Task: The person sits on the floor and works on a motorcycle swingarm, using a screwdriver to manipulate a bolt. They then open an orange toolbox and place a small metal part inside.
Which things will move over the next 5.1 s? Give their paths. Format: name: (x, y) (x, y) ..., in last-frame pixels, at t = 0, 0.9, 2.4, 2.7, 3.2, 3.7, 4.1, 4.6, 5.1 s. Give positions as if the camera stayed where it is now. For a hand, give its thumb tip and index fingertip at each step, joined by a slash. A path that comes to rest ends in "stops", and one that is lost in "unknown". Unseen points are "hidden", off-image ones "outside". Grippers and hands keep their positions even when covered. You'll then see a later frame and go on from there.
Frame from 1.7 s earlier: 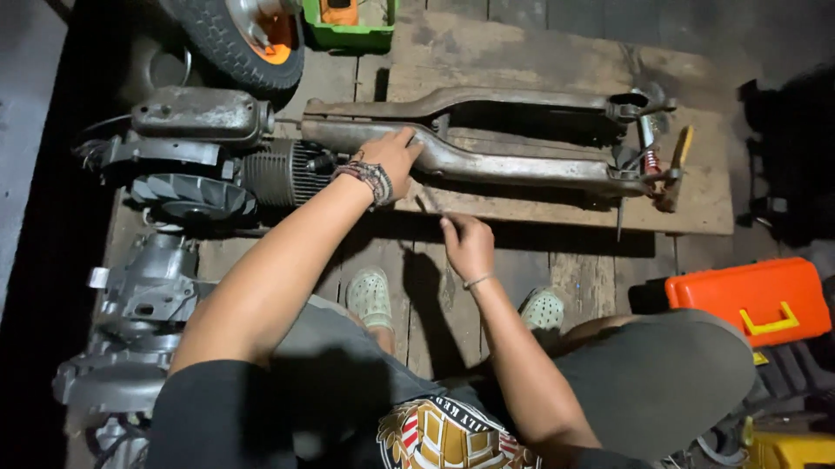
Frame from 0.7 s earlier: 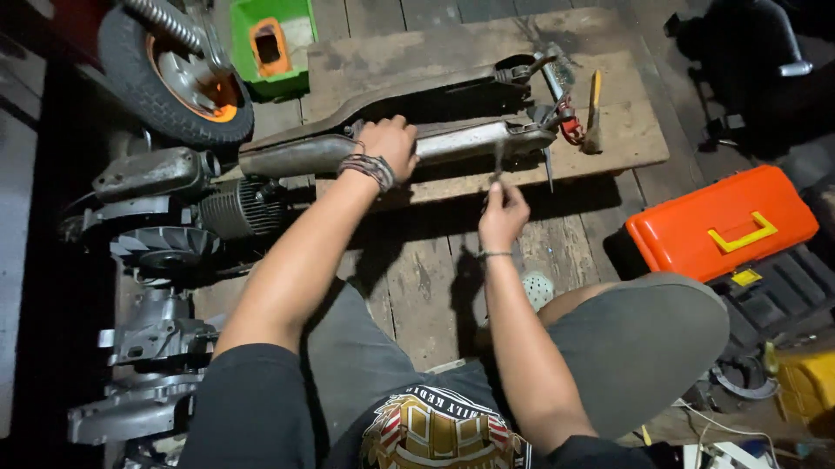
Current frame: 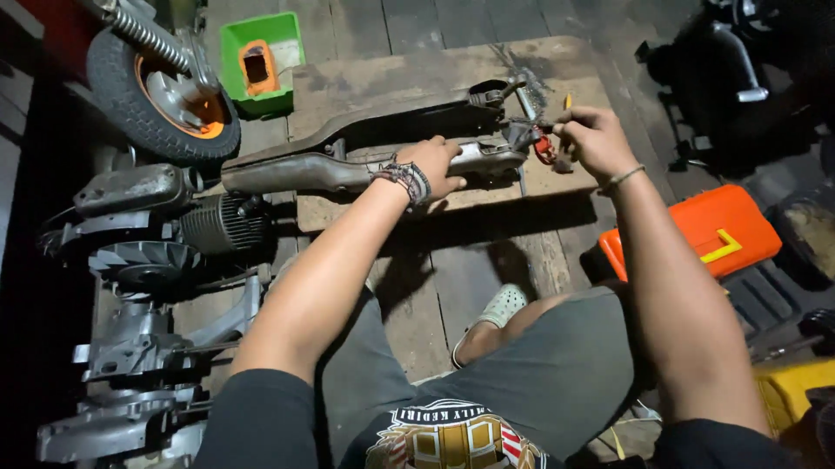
small dark metal hand tool: (538, 124) (448, 71) (425, 126) (431, 124) (428, 116) (433, 121) (434, 124) (419, 128) hidden
gray metal swingarm: (385, 143) (364, 138) (352, 112) stops
left hand: (462, 183)/(455, 155) (386, 156)/(385, 131) (411, 114)/(417, 125) (410, 128)/(423, 129) (412, 120)/(409, 124) (414, 139)/(423, 135) (417, 146)/(420, 142) (417, 146)/(419, 142) (373, 108)/(378, 101)
right hand: (557, 132)/(549, 131) (467, 74)/(461, 64) (446, 120)/(440, 114) (446, 118)/(440, 111) (442, 113)/(435, 108) (446, 114)/(439, 107) (444, 114)/(436, 107) (429, 126)/(421, 123) (463, 101)/(449, 85)

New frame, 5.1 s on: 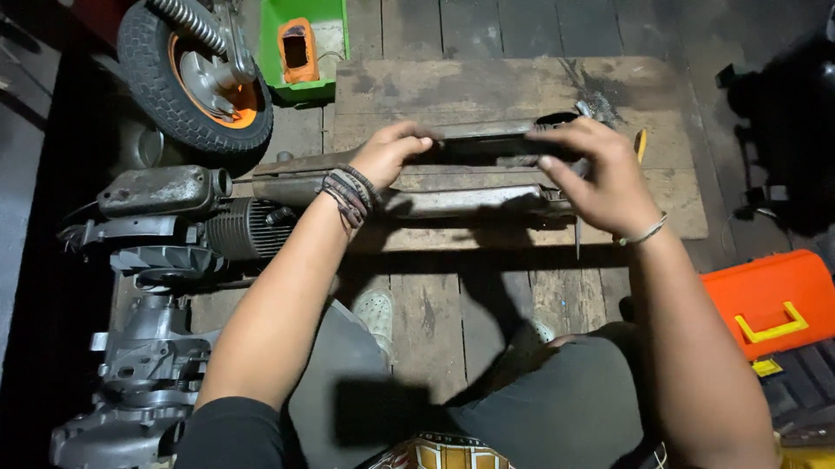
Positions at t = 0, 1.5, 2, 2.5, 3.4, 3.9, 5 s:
small dark metal hand tool: hidden (573, 164) (574, 159) (575, 166) (574, 162) (582, 159) (603, 128)
left hand: (432, 143)/(437, 132) (519, 198)/(519, 179) (519, 196)/(516, 177) (520, 195)/(517, 176) (517, 195)/(513, 177) (521, 199)/(520, 176) (524, 201)/(522, 168)
right hand: (544, 160)/(531, 139) (577, 188)/(581, 178) (571, 174)/(579, 166) (574, 179)/(581, 173) (573, 178)/(575, 165) (589, 161)/(590, 156) (598, 141)/(599, 138)

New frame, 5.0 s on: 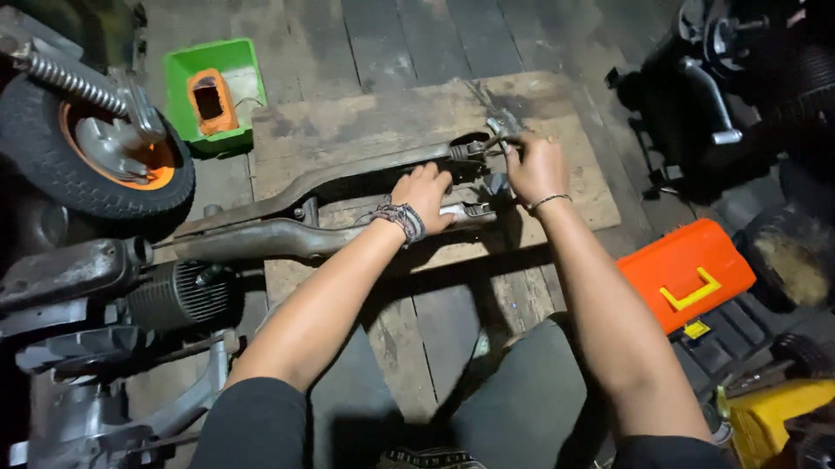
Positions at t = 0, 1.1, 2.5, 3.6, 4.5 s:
small dark metal hand tool: (509, 141) (490, 143) (730, 263) (693, 291) (691, 274)
gray metal swingarm: (337, 208) (341, 210) (363, 194) stops
toolbox with orange lid: (684, 278) (684, 278) (684, 278) (682, 283) (702, 273)
left hand: (454, 217)/(445, 187) (449, 207)/(428, 150) (532, 265)/(551, 245) (638, 281)/(631, 261) (678, 322)/(650, 276)
right hand: (506, 154)/(507, 150) (499, 153)/(511, 149) (723, 267)/(715, 291) (683, 290)/(667, 295) (686, 275)/(682, 271)

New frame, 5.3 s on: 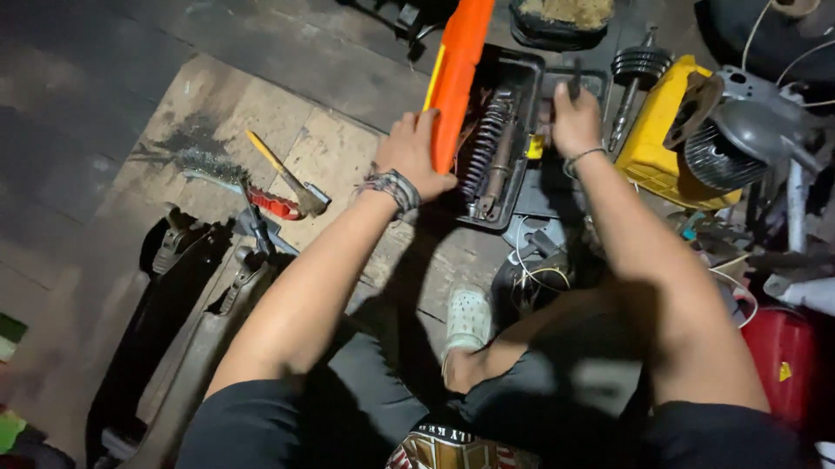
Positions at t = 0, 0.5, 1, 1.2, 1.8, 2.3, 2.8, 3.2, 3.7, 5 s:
small dark metal hand tool: (575, 81) (564, 144) (560, 147) (562, 146) (564, 146) (565, 148) (564, 147) (564, 147) (565, 146) (568, 137)
toolbox with orange lid: (478, 128) (460, 125) stops
left hand: (455, 179)/(433, 115) (388, 148)/(378, 101) (448, 178)/(449, 154) (447, 211)/(436, 198) (448, 206)/(440, 186) (443, 208)/(438, 187) (445, 210)/(437, 190) (446, 208)/(437, 189) (446, 207)/(439, 189) (483, 152)/(466, 146)
right hand: (562, 83)/(555, 99) (558, 150)/(563, 149) (558, 151)/(564, 150) (557, 155)/(569, 158) (561, 153)/(570, 158) (555, 154)/(569, 159) (556, 156)/(568, 161) (557, 156)/(565, 161) (557, 151)/(567, 158) (564, 143)/(568, 143)

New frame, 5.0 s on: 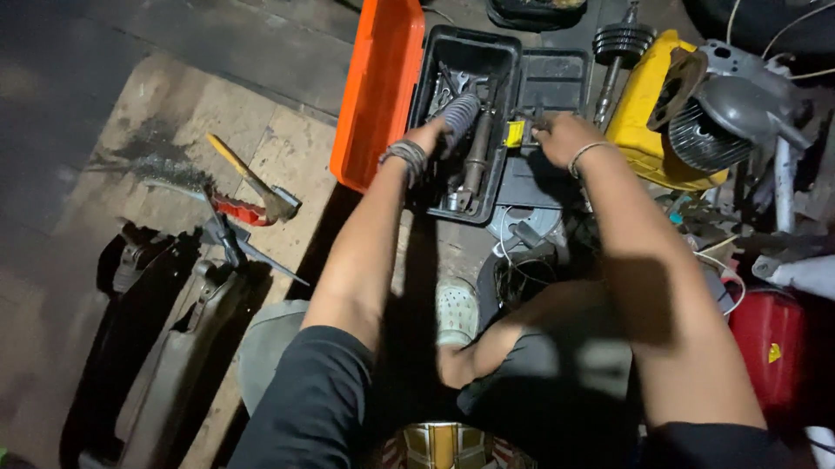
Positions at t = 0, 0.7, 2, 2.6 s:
dark coil spring: (455, 121) (369, 79) (380, 178) (373, 158)
left hand: (452, 145)/(437, 139) (358, 75)/(379, 71) (402, 193)/(373, 173) (396, 165)/(367, 144)
right hand: (535, 132)/(541, 130) (544, 124)/(554, 106) (546, 136)/(555, 122) (549, 139)/(555, 126)

